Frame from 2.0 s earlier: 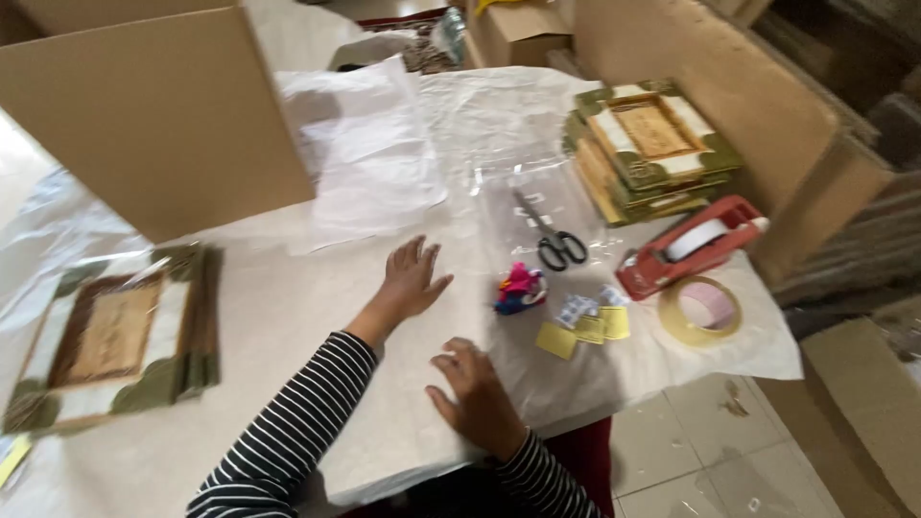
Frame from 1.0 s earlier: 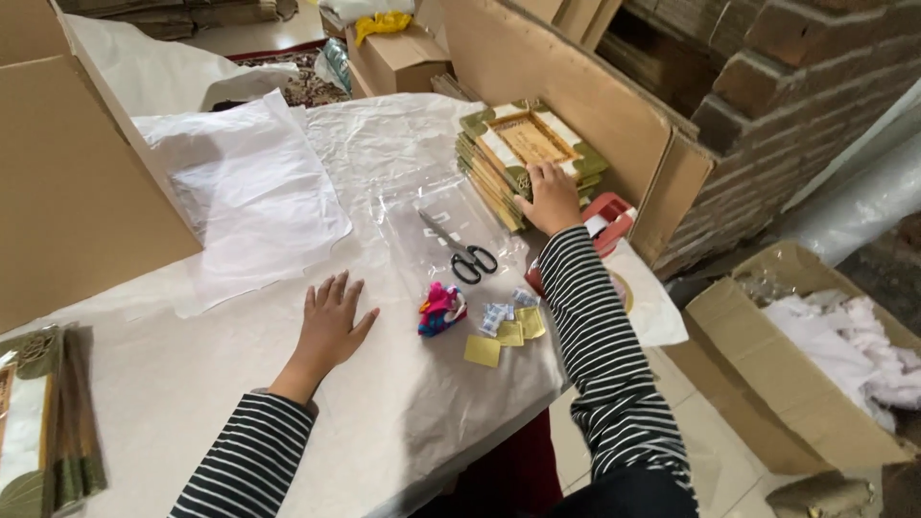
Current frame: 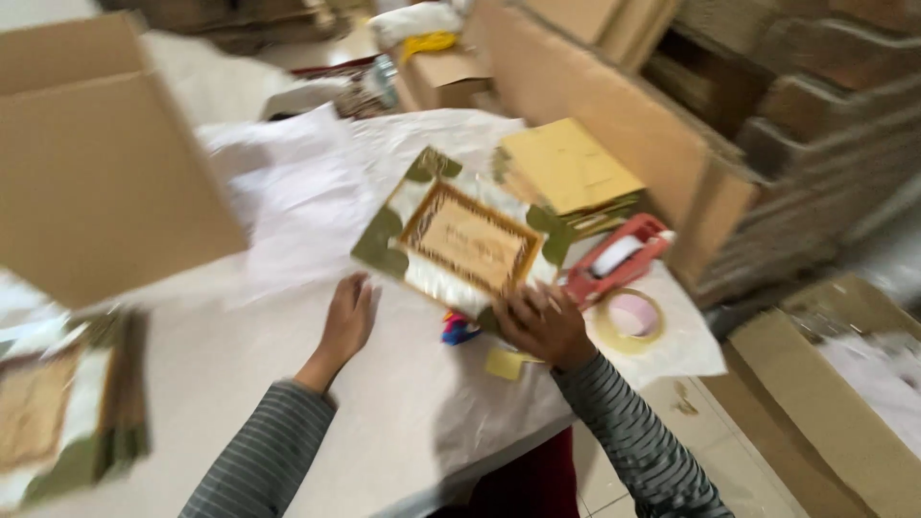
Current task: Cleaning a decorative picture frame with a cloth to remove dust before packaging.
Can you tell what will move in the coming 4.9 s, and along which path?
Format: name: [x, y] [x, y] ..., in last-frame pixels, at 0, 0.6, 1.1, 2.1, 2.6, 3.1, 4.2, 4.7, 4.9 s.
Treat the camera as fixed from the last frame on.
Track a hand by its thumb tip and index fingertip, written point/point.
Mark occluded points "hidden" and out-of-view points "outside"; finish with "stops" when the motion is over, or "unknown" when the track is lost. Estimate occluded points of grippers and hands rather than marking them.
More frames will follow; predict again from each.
green and white decorative picture frame: [463, 237] [358, 360] [339, 336] [325, 346] [295, 364] [275, 370] [295, 334] stops
multicolored cleaning cloth: [459, 327] [459, 327] [456, 313] [522, 332] [489, 351] [291, 333] [280, 358] stops
left hand: [367, 281]/[365, 275] [317, 344]/[316, 322] [298, 335]/[293, 314] [294, 336]/[291, 314] [274, 344]/[278, 321] [272, 334]/[275, 324] [279, 325]/[279, 316] [303, 339]/[281, 324] [295, 333]/[281, 321]
right hand: [505, 321]/[497, 311] [424, 399]/[413, 393] [464, 336]/[455, 313] [545, 340]/[538, 342] [525, 354]/[513, 352] [319, 382]/[311, 311] [318, 424]/[287, 376] [316, 427]/[291, 373] [326, 409]/[295, 356]

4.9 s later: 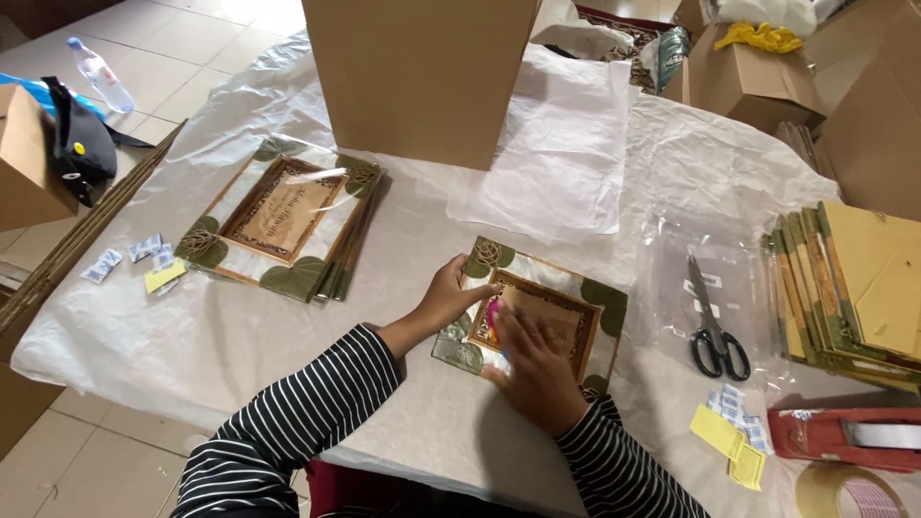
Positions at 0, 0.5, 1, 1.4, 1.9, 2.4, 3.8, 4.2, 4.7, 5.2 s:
green and white decorative picture frame: [532, 319] [530, 321] [534, 328] [530, 332] [530, 332] [532, 334] [533, 332] [542, 333] [555, 346] [565, 351]
multicolored cleaning cloth: [497, 318] [525, 314] [536, 320] [534, 319] [533, 319] [531, 322] [482, 335] [518, 348] [578, 314] [573, 309]
left hand: [498, 287]/[489, 265] [505, 289]/[490, 268] [508, 288]/[496, 272] [512, 288]/[502, 280] [510, 285]/[499, 281] [513, 286]/[502, 283] [500, 277]/[487, 281] [507, 280]/[492, 280] [513, 320]/[495, 295] [518, 330]/[500, 308]
right hand: [483, 370]/[493, 311] [510, 342]/[518, 296] [517, 338]/[537, 296] [521, 335]/[534, 299] [520, 336]/[529, 305] [509, 347]/[522, 305] [480, 362]/[479, 336] [511, 359]/[523, 356] [554, 322]/[582, 278] [568, 309]/[578, 272]

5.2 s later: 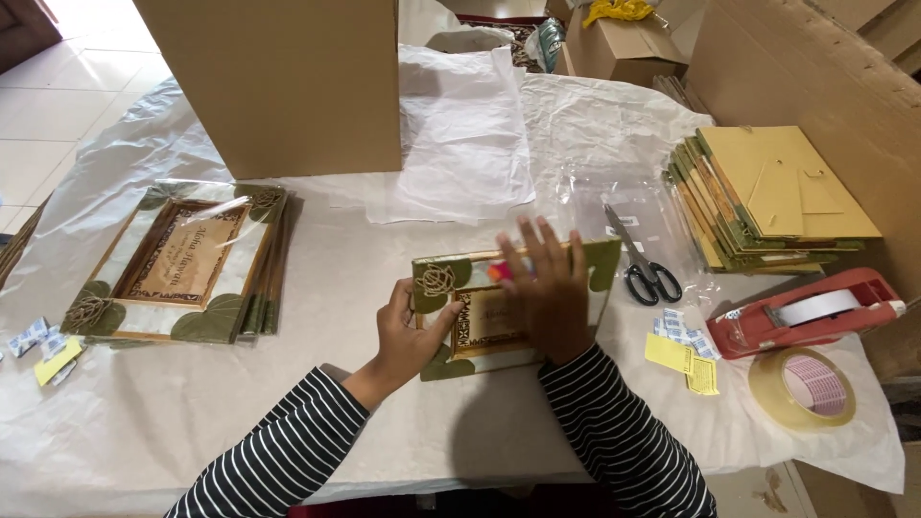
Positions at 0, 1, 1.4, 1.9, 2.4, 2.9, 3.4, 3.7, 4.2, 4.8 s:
green and white decorative picture frame: [508, 312] [496, 305] [502, 308] [494, 304] [487, 303] stops
multicolored cleaning cloth: [505, 270] [593, 241] [620, 241] [595, 242] [588, 243] [590, 252] [591, 252] [591, 249] [574, 251] [575, 257]
left hand: [458, 305]/[434, 288] [452, 299]/[425, 281] [452, 303]/[425, 284] [441, 289]/[417, 269] [427, 281]/[407, 263] [429, 284]/[408, 265] [431, 285]/[410, 266] [426, 282]/[409, 264] [408, 274]/[404, 260] [415, 278]/[408, 252]
right hand: [501, 272]/[500, 233] [586, 240]/[584, 219] [641, 234]/[609, 221] [594, 237]/[579, 225] [563, 246]/[577, 218] [550, 255]/[578, 226] [551, 256]/[579, 224] [575, 241]/[569, 245] [584, 254]/[579, 219] [584, 245]/[582, 218]

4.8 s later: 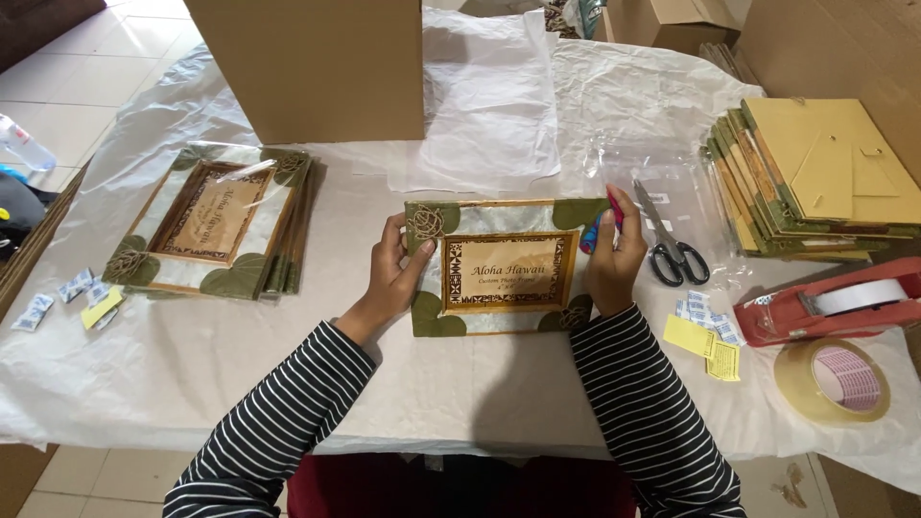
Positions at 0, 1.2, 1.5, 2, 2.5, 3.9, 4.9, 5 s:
multicolored cleaning cloth: [602, 226] [606, 221] [606, 224] [604, 224] [605, 229] [622, 238] stops
left hand: [436, 240]/[431, 214] [435, 239]/[427, 209] [435, 241]/[426, 208] [437, 241]/[426, 208] [437, 244]/[425, 212] [428, 243]/[416, 201] [421, 243]/[414, 204] [416, 244]/[412, 204]
right hand: [612, 214]/[611, 186] [601, 209]/[608, 185] [601, 209]/[608, 184] [597, 211]/[604, 187] [599, 215]/[608, 191] [628, 226]/[632, 207] [594, 229]/[624, 202] [590, 229]/[624, 203]

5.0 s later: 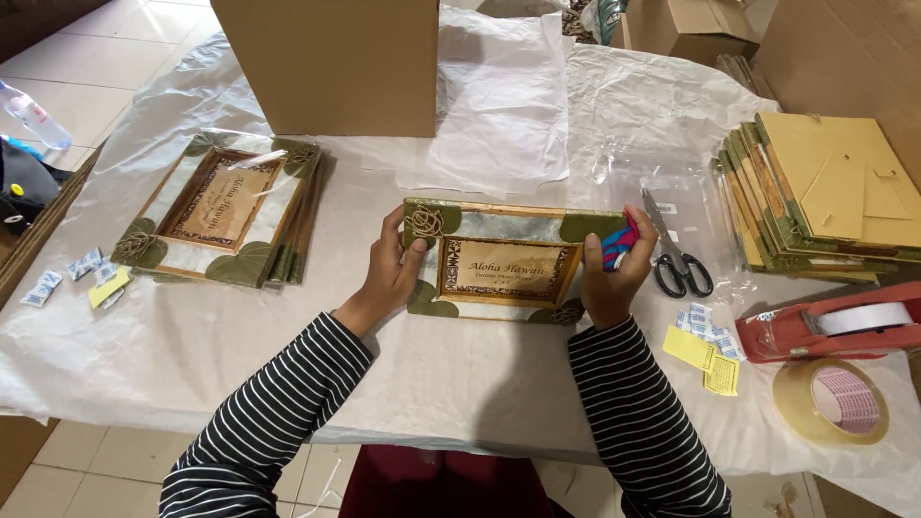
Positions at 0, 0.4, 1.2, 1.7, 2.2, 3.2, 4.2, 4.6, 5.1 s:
left hand: [417, 240]/[415, 200] [417, 242]/[415, 201] [418, 238]/[415, 195] [416, 241]/[414, 199] [415, 242]/[411, 204] [462, 291]/[424, 196] [455, 280]/[417, 212] [434, 265]/[410, 207] [415, 255]/[406, 227]
right hand: [591, 235]/[627, 210] [599, 238]/[630, 210] [597, 237]/[628, 210] [596, 236]/[630, 209] [630, 229]/[627, 210] [612, 225]/[619, 222] [622, 235]/[616, 230] [615, 234]/[608, 228] [615, 242]/[612, 231]

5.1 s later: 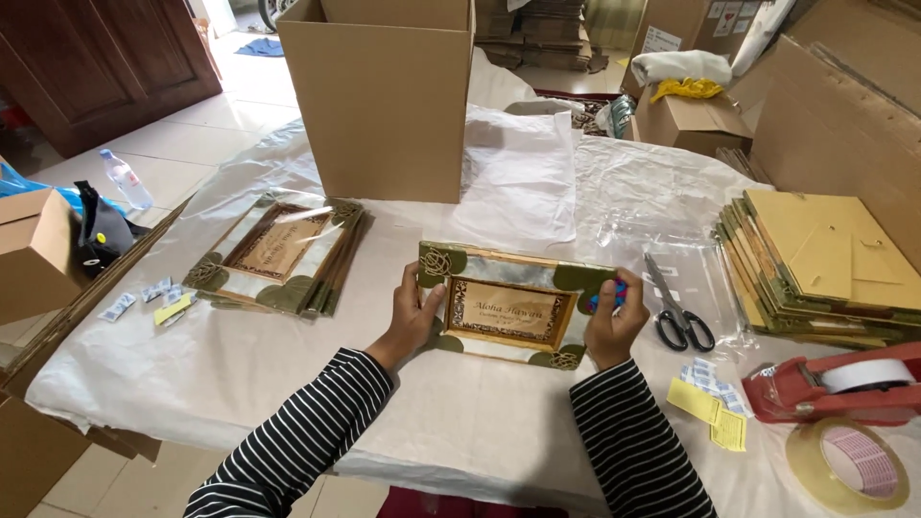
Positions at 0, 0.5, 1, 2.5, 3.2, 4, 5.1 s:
green and white decorative picture frame: [511, 308] [508, 305] [509, 299] [501, 292] [503, 287] [514, 274] [520, 259]
multicolored cleaning cloth: [612, 295] [606, 293] [608, 295] [521, 237] [465, 240] hidden hidden
left hand: [442, 285]/[436, 263] [442, 284]/[439, 264] [442, 276]/[441, 258] [428, 272]/[436, 260] [428, 272]/[435, 261] [417, 268]/[441, 255] [474, 202]/[498, 199]
right hand: [613, 281]/[611, 274] [598, 283]/[613, 267] [598, 283]/[610, 270] [440, 263]/[451, 231] [433, 242]/[470, 249] [490, 198]/[507, 227] [570, 162]/[557, 199]

